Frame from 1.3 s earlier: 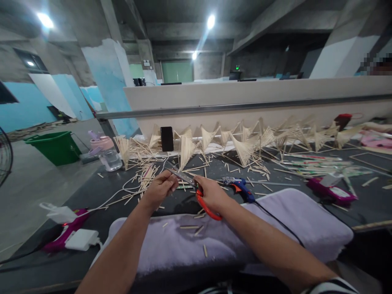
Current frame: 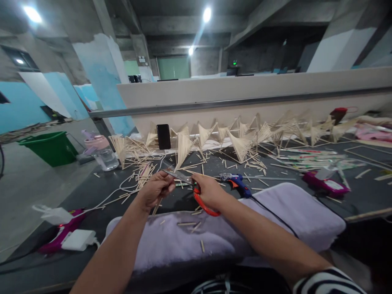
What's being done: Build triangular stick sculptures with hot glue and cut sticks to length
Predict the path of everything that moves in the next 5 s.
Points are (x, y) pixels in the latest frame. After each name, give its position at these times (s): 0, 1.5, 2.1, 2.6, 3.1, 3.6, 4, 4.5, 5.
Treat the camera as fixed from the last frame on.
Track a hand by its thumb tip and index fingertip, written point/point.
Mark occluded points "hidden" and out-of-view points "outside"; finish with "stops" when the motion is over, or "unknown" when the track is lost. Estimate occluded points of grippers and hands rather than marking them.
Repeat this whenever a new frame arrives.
red and yellow handled scissors: (194, 185) (194, 186) (192, 186) (191, 185) (191, 183) (189, 186) (191, 197) (188, 200) (188, 200)
bundle of wooden sticks: (160, 197) (160, 199) (159, 203) (159, 201) (157, 202) (144, 186) hidden hidden hidden
left hand: (175, 176)/(172, 184) (175, 180)/(171, 182) (173, 180)/(170, 180) (175, 179)/(171, 182) (172, 180)/(168, 180) (150, 167)/(150, 169) (170, 174)/(167, 181) (183, 184)/(180, 190) (185, 189)/(184, 192)
right hand: (197, 191)/(192, 184) (196, 193)/(192, 185) (195, 193)/(190, 185) (195, 192)/(190, 185) (195, 191)/(190, 182) (198, 192)/(191, 182) (200, 204)/(187, 186) (188, 185)/(186, 183) (195, 191)/(193, 192)

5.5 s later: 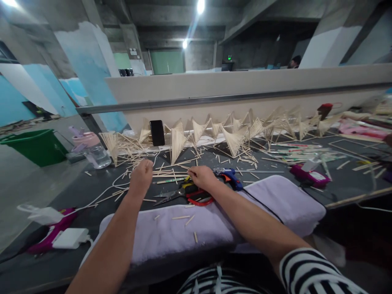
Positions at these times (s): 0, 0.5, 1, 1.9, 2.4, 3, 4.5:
bundle of wooden sticks: hidden (143, 182) (142, 181) (147, 180) (151, 181) stops
left hand: (153, 163)/(153, 168) (147, 160)/(150, 162) (141, 158)/(143, 161) (142, 159)/(145, 161) (144, 159)/(146, 163) (139, 157)/(143, 160) (143, 159)/(147, 156)
right hand: (190, 173)/(189, 175) (186, 172)/(183, 171) (180, 167)/(179, 168) (170, 185)/(169, 188) (170, 188)/(169, 189) (160, 192)/(162, 198) (161, 194)/(162, 199)

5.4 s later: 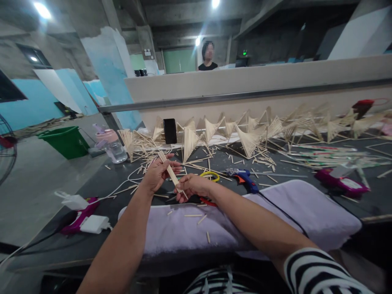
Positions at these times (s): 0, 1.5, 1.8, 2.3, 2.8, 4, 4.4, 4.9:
left hand: (171, 161)/(173, 156) (172, 161)/(173, 159) (171, 161)/(172, 159) (171, 161)/(171, 159) (166, 160)/(167, 158) stops

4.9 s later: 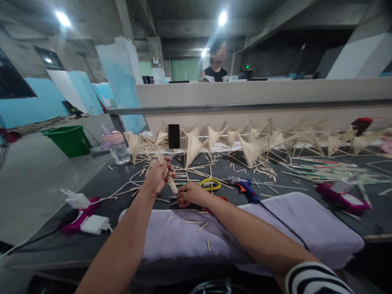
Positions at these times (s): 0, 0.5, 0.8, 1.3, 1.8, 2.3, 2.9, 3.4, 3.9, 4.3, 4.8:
bundle of wooden sticks: (168, 176) (169, 176) (174, 181) (184, 191) (183, 191) (184, 197) (187, 193) (186, 186) (181, 169) (191, 184) (203, 170)
left hand: (169, 162)/(171, 160) (170, 163)/(171, 162) (176, 167)/(179, 167) (190, 178)/(193, 181) (191, 179)/(194, 184) (193, 183)/(196, 188) (191, 177)/(200, 179) (194, 184)/(203, 176) (184, 170)/(188, 176) (197, 181)/(196, 189) (195, 181)/(202, 186)
right hand: (179, 198)/(174, 199) (178, 199)/(174, 201) (186, 177)/(180, 175) (191, 169)/(184, 163) (192, 168)/(185, 167) (188, 170)/(190, 179) (196, 164)/(201, 172) (190, 173)/(196, 176) (190, 166)/(188, 175) (192, 166)/(183, 170) (209, 155)/(206, 157)

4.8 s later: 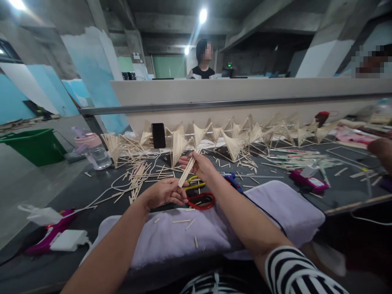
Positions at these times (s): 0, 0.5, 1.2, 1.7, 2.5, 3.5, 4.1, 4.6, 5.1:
bundle of wooden sticks: (187, 169) (187, 170) (187, 170) (187, 171) (177, 180) (176, 184) (186, 167) stops
left hand: (180, 181)/(187, 186) (182, 188)/(184, 187) (183, 189)/(183, 192) (184, 191)/(184, 196) (179, 176)/(184, 182) (178, 176)/(184, 180) (182, 181)/(182, 187) (179, 177)/(182, 182) (182, 178)/(182, 187)
right hand: (193, 153)/(191, 156) (194, 153)/(192, 156) (192, 154)/(190, 157) (191, 155)/(189, 158) (181, 162)/(177, 168) (182, 160)/(180, 162) (191, 152)/(188, 155) (179, 161)/(176, 164) (181, 161)/(177, 166)

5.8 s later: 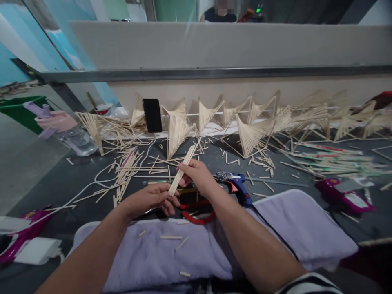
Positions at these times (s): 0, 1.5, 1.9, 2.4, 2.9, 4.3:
bundle of wooden sticks: (182, 170) (177, 177) (177, 177) (174, 183) (153, 202) (141, 196)
left hand: (172, 194)/(178, 195) (172, 203)/(170, 213) (171, 206)/(169, 214) (164, 195)/(173, 189) (155, 180)/(165, 176) (138, 169)/(140, 169)
right hand: (179, 166)/(179, 169) (176, 169)/(176, 173) (176, 171)/(175, 174) (170, 178)/(171, 181) (146, 208)/(151, 207) (147, 220)/(149, 222)

